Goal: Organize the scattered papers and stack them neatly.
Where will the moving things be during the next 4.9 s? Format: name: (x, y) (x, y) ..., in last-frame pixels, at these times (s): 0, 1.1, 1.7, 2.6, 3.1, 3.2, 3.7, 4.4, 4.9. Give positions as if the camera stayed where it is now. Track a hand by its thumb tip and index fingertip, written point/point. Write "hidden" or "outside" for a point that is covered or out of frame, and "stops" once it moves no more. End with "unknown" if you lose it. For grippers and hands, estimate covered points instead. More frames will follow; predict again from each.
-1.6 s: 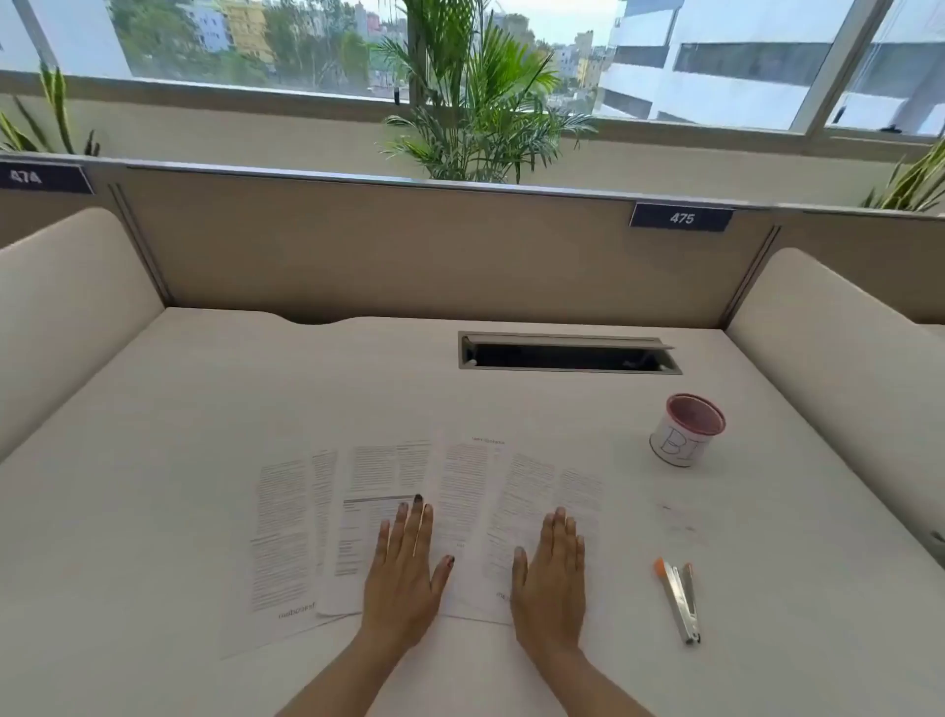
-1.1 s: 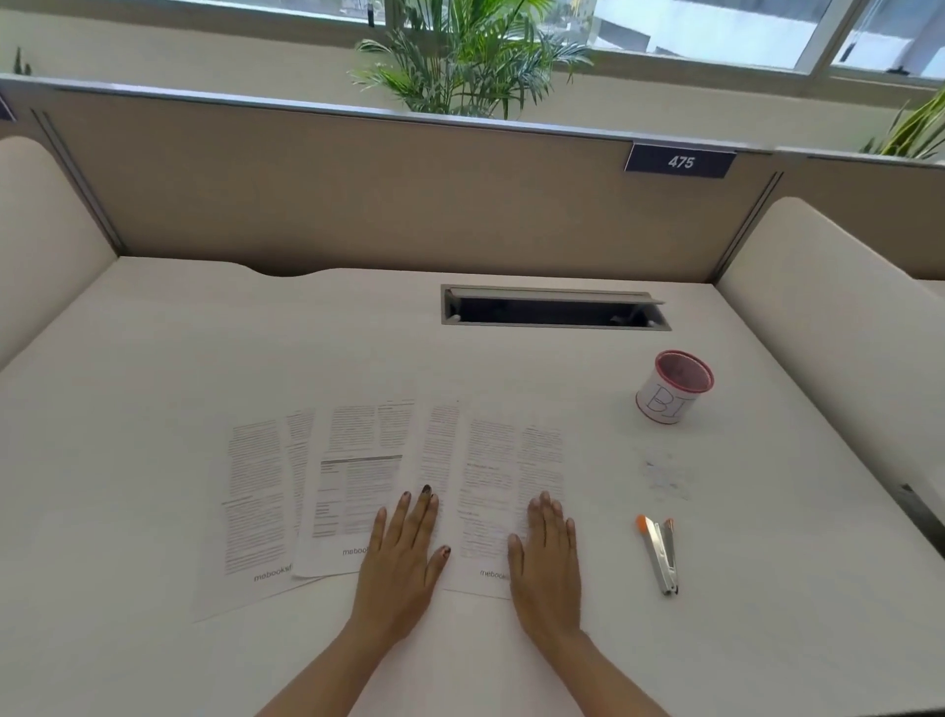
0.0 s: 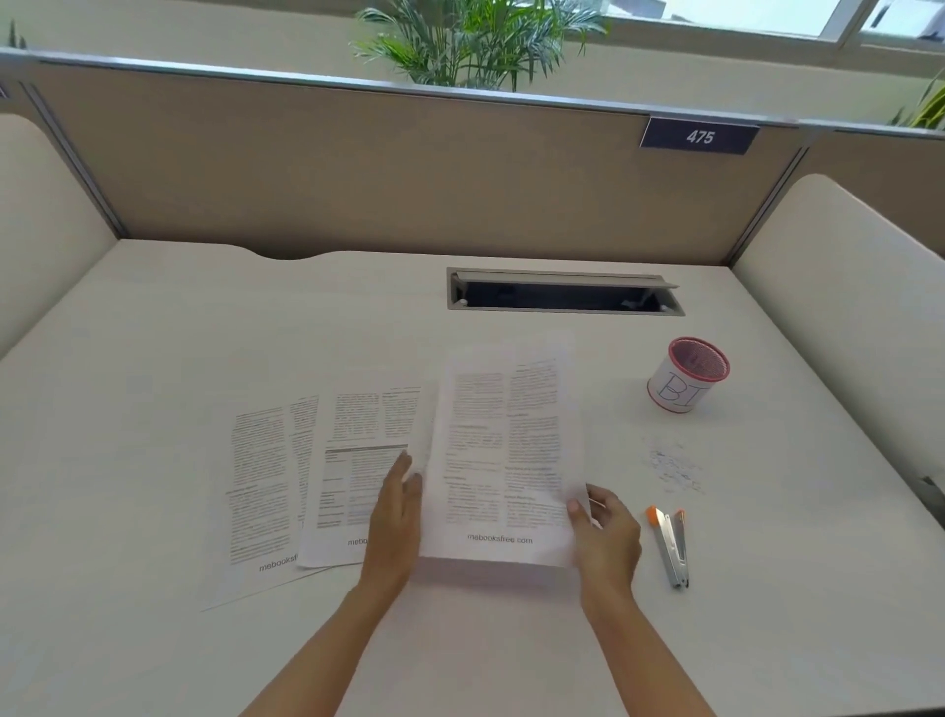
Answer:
printed sheet with two text columns: (502, 455) (348, 464) (333, 455) (341, 424) hidden hidden hidden hidden hidden
printed sheet with two text columns: hidden (477, 464) (487, 434) (430, 485) (428, 463) (427, 460) (421, 441) (380, 418) (309, 476)
left hand: (415, 473)/(411, 451) (300, 487)/(304, 466) (287, 484)/(289, 465) (354, 461)/(370, 454) (376, 472)/(385, 451) (376, 466)/(384, 449) (342, 435)/(359, 424) (294, 414)/(309, 421) (218, 475)/(229, 469)
right hand: (572, 502)/(578, 487) (491, 508)/(542, 489) (564, 439)/(556, 432) (417, 359)/(399, 377) (494, 385)/(524, 354) (512, 416)/(538, 400) (492, 428)/(488, 423) (487, 424)/(481, 418) (412, 492)/(459, 469)

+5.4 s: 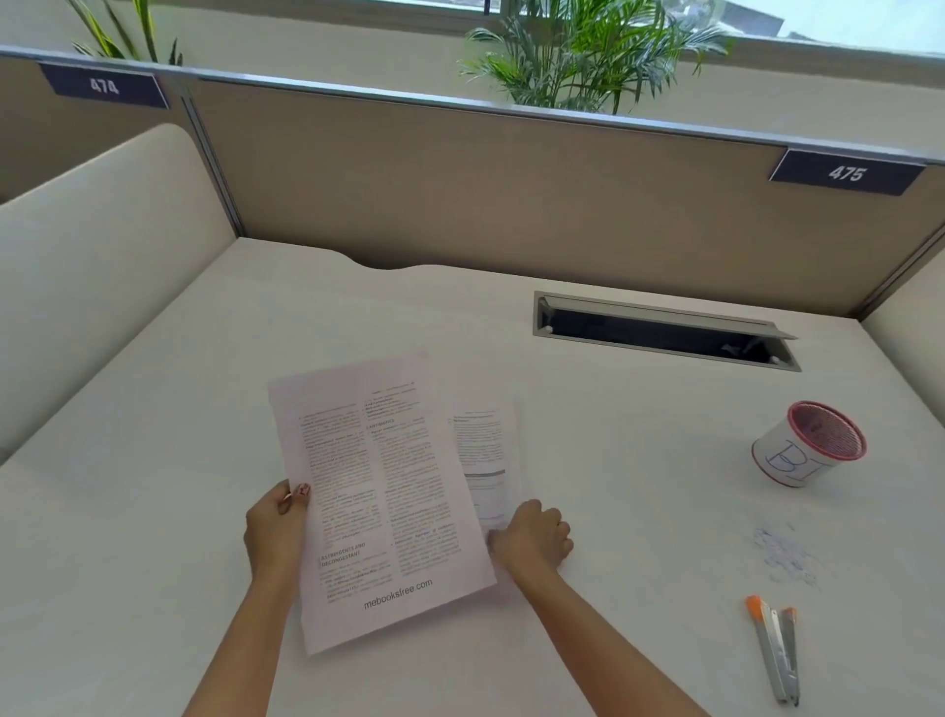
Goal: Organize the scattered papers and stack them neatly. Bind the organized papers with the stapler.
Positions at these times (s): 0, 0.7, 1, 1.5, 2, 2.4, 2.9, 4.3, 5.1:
printed sheet with two text columns: (384, 497) (407, 512) (398, 531) hidden hidden hidden hidden hidden hidden
printed sheet with dark bar and table: (487, 473) (545, 358) (524, 480) (499, 536) (502, 539) (510, 538) (500, 528) (454, 428) (365, 487)
left hand: (303, 490)/(317, 487) (337, 483)/(347, 474) (353, 480)/(366, 468) (439, 481)/(456, 480) (447, 474)/(467, 473) (455, 465)/(479, 462) (465, 464)/(470, 458) (371, 433)/(376, 435) (301, 475)/(288, 474)
right hand: (500, 526)/(527, 517) (611, 316)/(605, 330) (548, 362)/(539, 365) (472, 405)/(461, 400) (484, 390)/(488, 348) (481, 382)/(485, 370) (484, 367)/(495, 349) (521, 453)/(512, 460) (424, 459)/(427, 459)

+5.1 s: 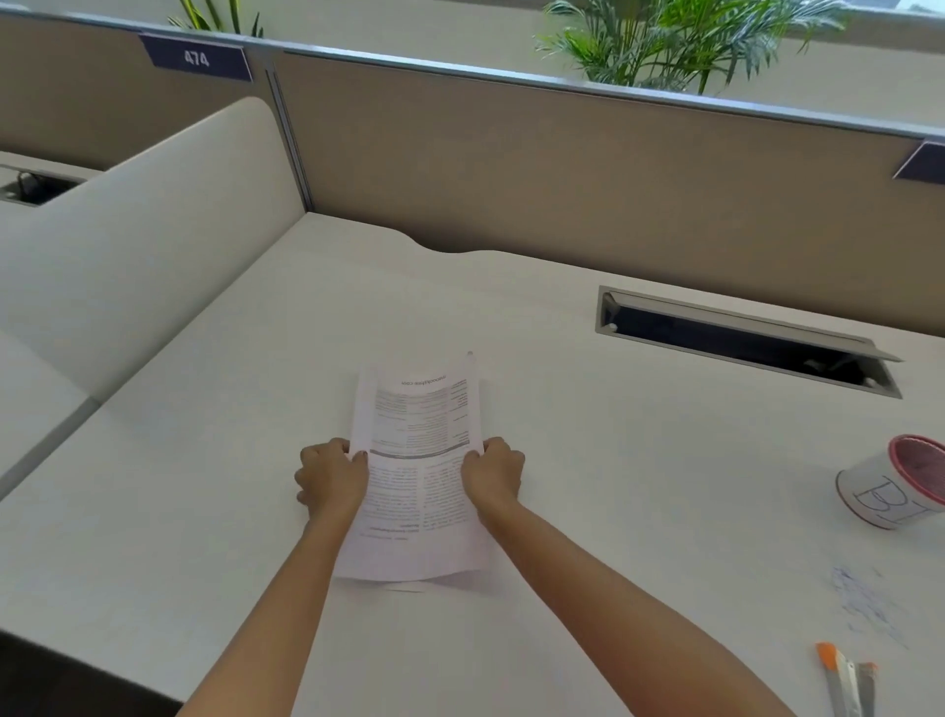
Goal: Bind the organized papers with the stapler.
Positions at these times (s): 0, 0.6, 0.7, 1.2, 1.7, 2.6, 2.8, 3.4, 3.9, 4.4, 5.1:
printed sheet with dark bar and table: (418, 473) (425, 491) (427, 491) (455, 467) (482, 460) (522, 433) (525, 429) (537, 431) (499, 396) (545, 407) (557, 455)
left hand: (357, 453)/(344, 451) (376, 469)/(369, 470) (379, 471)/(374, 472) (400, 452)/(393, 445) (428, 452)/(424, 430) (430, 405)/(432, 404) (432, 415)/(421, 399) (459, 433)/(454, 423) (430, 411)/(438, 408) (429, 440)/(422, 420) (451, 432)/(450, 430)
right hand: (479, 453)/(480, 452) (482, 483)/(497, 476) (488, 477)/(500, 472) (522, 463)/(525, 457) (550, 476)/(544, 454) (594, 433)/(602, 436) (597, 436)/(607, 438) (596, 463)/(606, 457) (594, 493)/(612, 487) (640, 477)/(644, 467) (655, 493)/(658, 471)

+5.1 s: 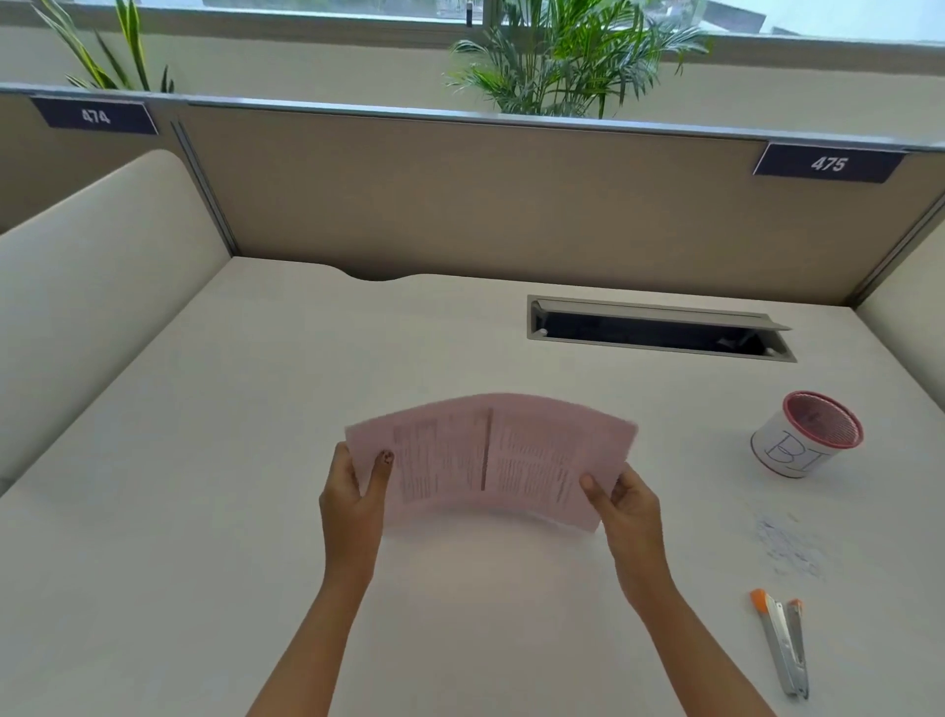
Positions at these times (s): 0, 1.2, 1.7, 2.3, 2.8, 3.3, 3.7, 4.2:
printed sheet with dark bar and table: (490, 455) (498, 460) (494, 464) (516, 428) (512, 412) (530, 402) (560, 392) (566, 369)
silver and orange stapler: (781, 642) (781, 642) (781, 642) (781, 642) (781, 642) (781, 642) (786, 624) (753, 577)
left hand: (385, 449)/(383, 448) (391, 475)/(385, 462) (392, 481)/(390, 472) (435, 485)/(427, 458) (478, 496)/(476, 467) (503, 482)/(504, 455) (539, 478)/(536, 453) (544, 463)/(543, 436)
right hand: (585, 477)/(586, 456) (587, 488)/(589, 467) (608, 489)/(607, 480) (547, 487)/(549, 462) (568, 454)/(565, 432) (688, 540)/(685, 523) (756, 629)/(807, 636) (739, 579)/(753, 566)

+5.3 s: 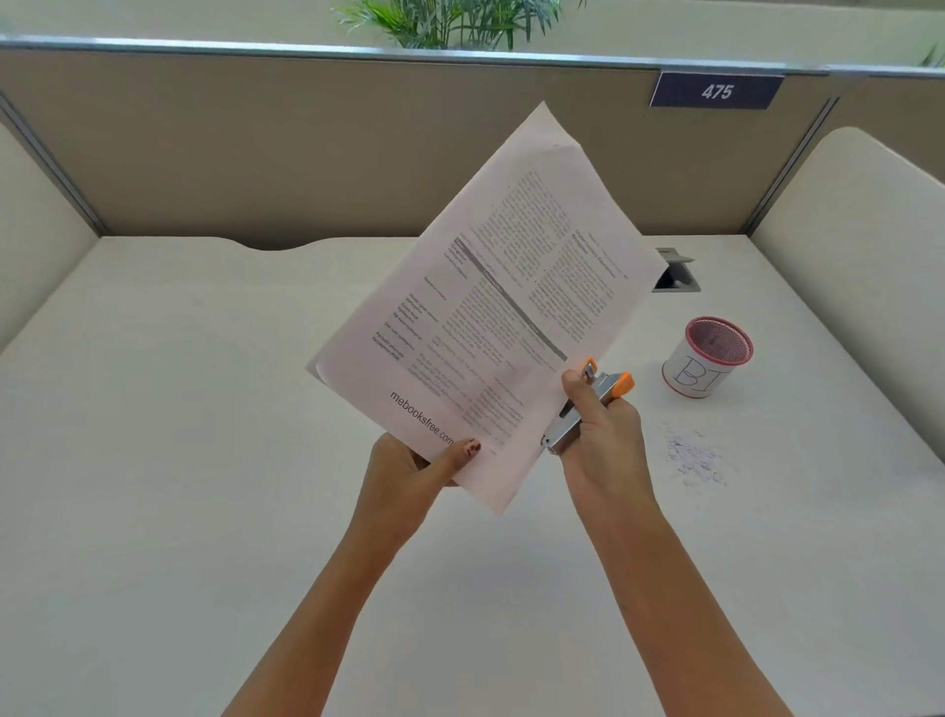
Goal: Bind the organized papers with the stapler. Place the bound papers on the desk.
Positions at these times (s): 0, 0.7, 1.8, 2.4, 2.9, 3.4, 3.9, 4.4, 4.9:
printed sheet with dark bar and table: (495, 308) (451, 302) (451, 281) (452, 276) (464, 273) (436, 266) (437, 290) (445, 296) (465, 316)
silver and orange stapler: (586, 408) (552, 503) (506, 508) (504, 507) (513, 507) (515, 502) (658, 487) (684, 538) (673, 576)
left hand: (470, 443)/(470, 410) (448, 418)/(438, 386) (446, 412)/(435, 388) (448, 412)/(435, 382) (458, 411)/(442, 383) (436, 398)/(416, 362) (437, 405)/(423, 364) (445, 405)/(436, 366) (458, 415)/(454, 376)
right hand: (563, 374)/(554, 374) (547, 448)/(522, 479) (487, 492)/(474, 464) (475, 497)/(474, 468) (483, 494)/(488, 477) (521, 458)/(502, 440) (638, 465)/(657, 459) (663, 529)/(693, 524) (565, 444)/(582, 419)

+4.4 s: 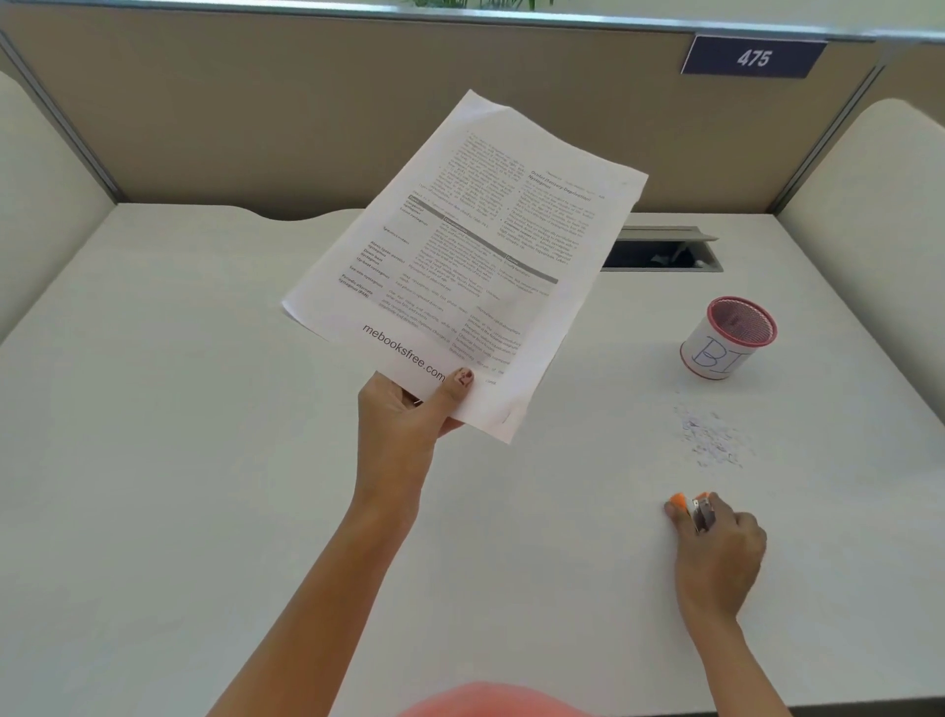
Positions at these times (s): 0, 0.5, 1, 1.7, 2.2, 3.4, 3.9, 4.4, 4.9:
printed sheet with dark bar and table: (470, 263) (489, 285) (476, 325) (482, 429) (490, 425) (499, 412) (474, 399) (469, 452) (463, 422)
silver and orange stapler: (698, 516) (705, 543) (705, 543) (705, 543) (705, 543) (705, 543) (705, 543) hidden hidden
left hand: (466, 374)/(458, 334) (479, 385)/(476, 346) (473, 395)/(471, 355) (520, 290)/(504, 301) (511, 292)/(511, 299) (510, 289)/(473, 262) (487, 307)/(485, 285) (485, 306)/(507, 314) (425, 279)/(447, 286)
right hand: (675, 507)/(706, 504) (585, 418)/(604, 393) (509, 389)/(525, 393) (529, 301)/(519, 294) (518, 314)/(503, 317) (532, 303)/(539, 280) (506, 291)/(504, 275) (493, 245)/(496, 292) (532, 294)/(531, 308)

